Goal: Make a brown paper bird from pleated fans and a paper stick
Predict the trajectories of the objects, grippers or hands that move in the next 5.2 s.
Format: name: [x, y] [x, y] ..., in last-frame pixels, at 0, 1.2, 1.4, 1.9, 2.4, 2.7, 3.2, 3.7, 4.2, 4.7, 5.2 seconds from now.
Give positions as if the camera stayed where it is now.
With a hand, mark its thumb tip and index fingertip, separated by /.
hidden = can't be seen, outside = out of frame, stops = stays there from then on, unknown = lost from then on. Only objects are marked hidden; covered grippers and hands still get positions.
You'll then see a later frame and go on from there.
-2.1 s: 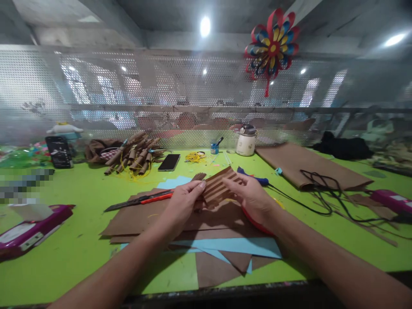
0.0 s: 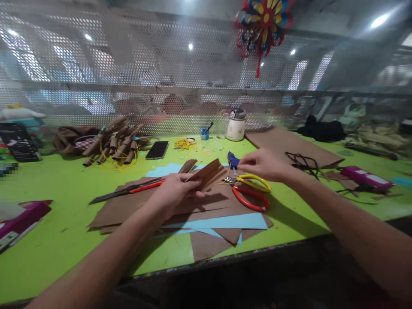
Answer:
pleated brown paper piece: [209, 176] [195, 168] [190, 165] [182, 157] [184, 158] [181, 156] [182, 156] [183, 154] [184, 154] [183, 155] [190, 161]
red and yellow handled scissors: [243, 188] [298, 182] [265, 192] [222, 196] [222, 195] [221, 197] [221, 201] [220, 200] [220, 202] [219, 205] [219, 202]
left hand: [205, 183]/[207, 181] [192, 170]/[195, 170] [185, 167]/[187, 168] [176, 160]/[183, 161] [178, 161]/[185, 158] [176, 160]/[183, 157] [176, 160]/[184, 157] [177, 159]/[186, 157] [176, 158]/[184, 154] [176, 158]/[184, 155] [185, 163]/[196, 163]
right hand: [240, 169]/[242, 174] [301, 192]/[277, 175] [254, 198]/[249, 185] [207, 197]/[213, 188] [206, 195]/[209, 188] [205, 198]/[209, 189] [204, 203]/[208, 190] [205, 201]/[209, 192] [205, 201]/[209, 195] [204, 206]/[208, 199] [204, 199]/[203, 189]

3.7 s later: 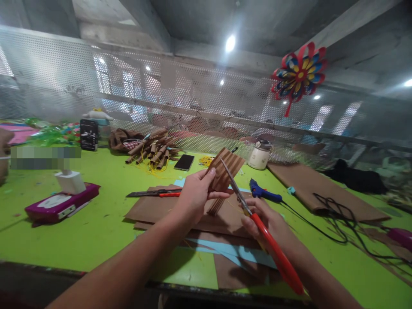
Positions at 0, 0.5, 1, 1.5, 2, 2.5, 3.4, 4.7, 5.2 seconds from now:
pleated brown paper piece: [224, 169] [224, 169] [224, 169] [231, 176] [229, 177] [231, 180] stops
left hand: [219, 172]/[226, 172] [218, 171]/[224, 169] [219, 171]/[223, 170] [228, 177]/[235, 179] [229, 177]/[235, 179] [230, 177]/[238, 179] [232, 179]/[238, 182] [232, 180]/[237, 198] [232, 182]/[236, 197]
right hand: [240, 218]/[241, 210] [240, 218]/[240, 214] [241, 222]/[239, 217] [242, 215]/[237, 206] [241, 215]/[238, 206] [241, 210]/[237, 206] [241, 209]/[236, 210] stops

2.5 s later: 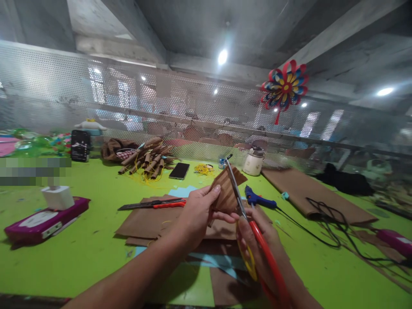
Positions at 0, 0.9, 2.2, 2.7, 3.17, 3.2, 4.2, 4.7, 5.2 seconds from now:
pleated brown paper piece: [226, 189] [226, 190] [228, 191] [227, 191] [231, 194] [232, 195] [232, 195] [235, 202] [230, 198]
red and yellow handled scissors: [252, 228] [250, 227] [249, 227] [249, 227] [250, 226] [251, 226] [249, 225] [277, 213] [282, 213]
left hand: [224, 187]/[233, 188] [226, 189]/[233, 191] [227, 190]/[231, 207] [227, 191]/[231, 206] [230, 195]/[236, 218] [231, 196]/[237, 220] [235, 199]/[241, 225] [235, 200]/[236, 217] [229, 207]/[230, 201]
right hand: [236, 220]/[232, 216] [235, 219]/[232, 219] [236, 215]/[230, 216] [236, 216]/[231, 218] [237, 213]/[231, 212] [237, 213]/[231, 212] [237, 213]/[230, 213] [261, 199]/[260, 199] [278, 217]/[275, 204]

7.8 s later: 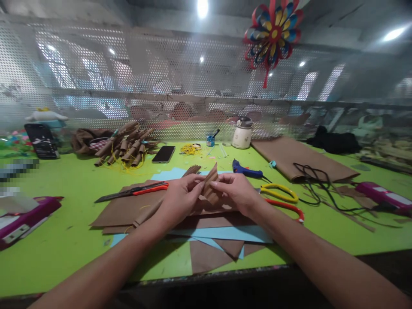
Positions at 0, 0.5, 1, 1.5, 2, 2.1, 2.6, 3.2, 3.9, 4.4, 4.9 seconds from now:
pleated brown paper piece: [210, 185] [214, 183] [211, 181] [209, 178] [211, 180] [212, 180] [217, 179] [217, 179] [208, 186] [210, 191] [209, 196]
left hand: [204, 186]/[209, 181] [209, 189]/[217, 181] [205, 187]/[213, 181] [205, 186]/[212, 180] [207, 187]/[215, 180] [208, 187]/[216, 180] [213, 187]/[215, 189] [214, 186]/[212, 200] [206, 184]/[207, 193] [207, 189]/[208, 197] [206, 192]/[206, 202]
right hand: [209, 183]/[216, 189] [211, 181]/[214, 186] [209, 182]/[215, 189] [208, 183]/[212, 189] [208, 183]/[210, 189] [209, 183]/[210, 189] [213, 181]/[213, 181] [213, 177]/[215, 179] [216, 183]/[213, 168] [217, 180]/[212, 176] [216, 187]/[213, 182]

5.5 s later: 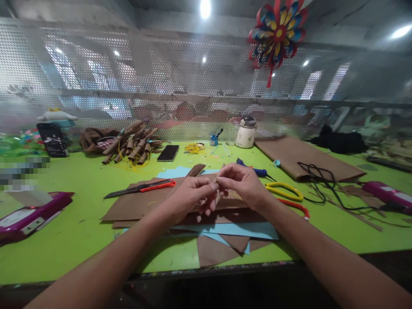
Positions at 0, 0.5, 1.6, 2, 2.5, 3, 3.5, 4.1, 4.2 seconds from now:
pleated brown paper piece: [216, 187] [217, 176] [220, 174] [215, 179] [210, 189] [222, 171] [216, 189] [208, 184] [210, 181]
left hand: [219, 184]/[219, 197] [220, 183]/[216, 195] [219, 185]/[219, 192] [216, 188]/[215, 192] [212, 184]/[209, 192] [206, 175]/[208, 181] [189, 164]/[188, 164] [196, 172]/[198, 171] [197, 173]/[200, 172]
right hand: [219, 181]/[218, 178] [218, 177]/[216, 178] [215, 179]/[214, 179] [215, 185]/[209, 184] [214, 189]/[206, 188] [217, 176]/[217, 177] [214, 186]/[214, 175] [210, 179]/[207, 180] [215, 179]/[210, 179]

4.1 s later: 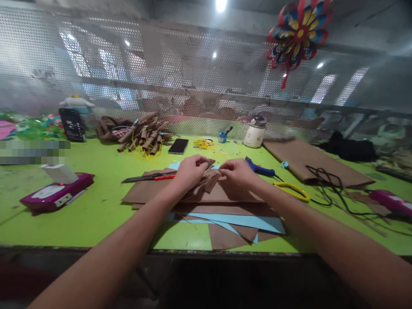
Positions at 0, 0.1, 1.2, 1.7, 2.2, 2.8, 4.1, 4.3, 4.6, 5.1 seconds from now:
pleated brown paper piece: [218, 177] [220, 174] [225, 178] [231, 168] [232, 172] [232, 171] [230, 169] [231, 170] [230, 171] [232, 175]
pleated brown paper piece: [210, 183] [211, 182] [222, 180] [227, 170] [229, 175] [229, 174] [227, 171] [226, 171] [226, 173] [227, 175]
left hand: [209, 164]/[211, 164] [210, 165]/[213, 165] [230, 176]/[231, 182] [229, 176]/[230, 178] [231, 177]/[237, 186] [237, 182]/[241, 187] [230, 173]/[234, 181] [232, 174]/[231, 180] [230, 177]/[228, 182] [230, 174]/[228, 184]
right hand: [221, 172]/[218, 173] [225, 173]/[221, 173] [233, 175]/[229, 176] [236, 169]/[230, 167] [236, 171]/[234, 173] [233, 175]/[230, 175] [235, 164]/[233, 165] [235, 164]/[233, 166] [234, 165]/[232, 167] [234, 166]/[235, 169]

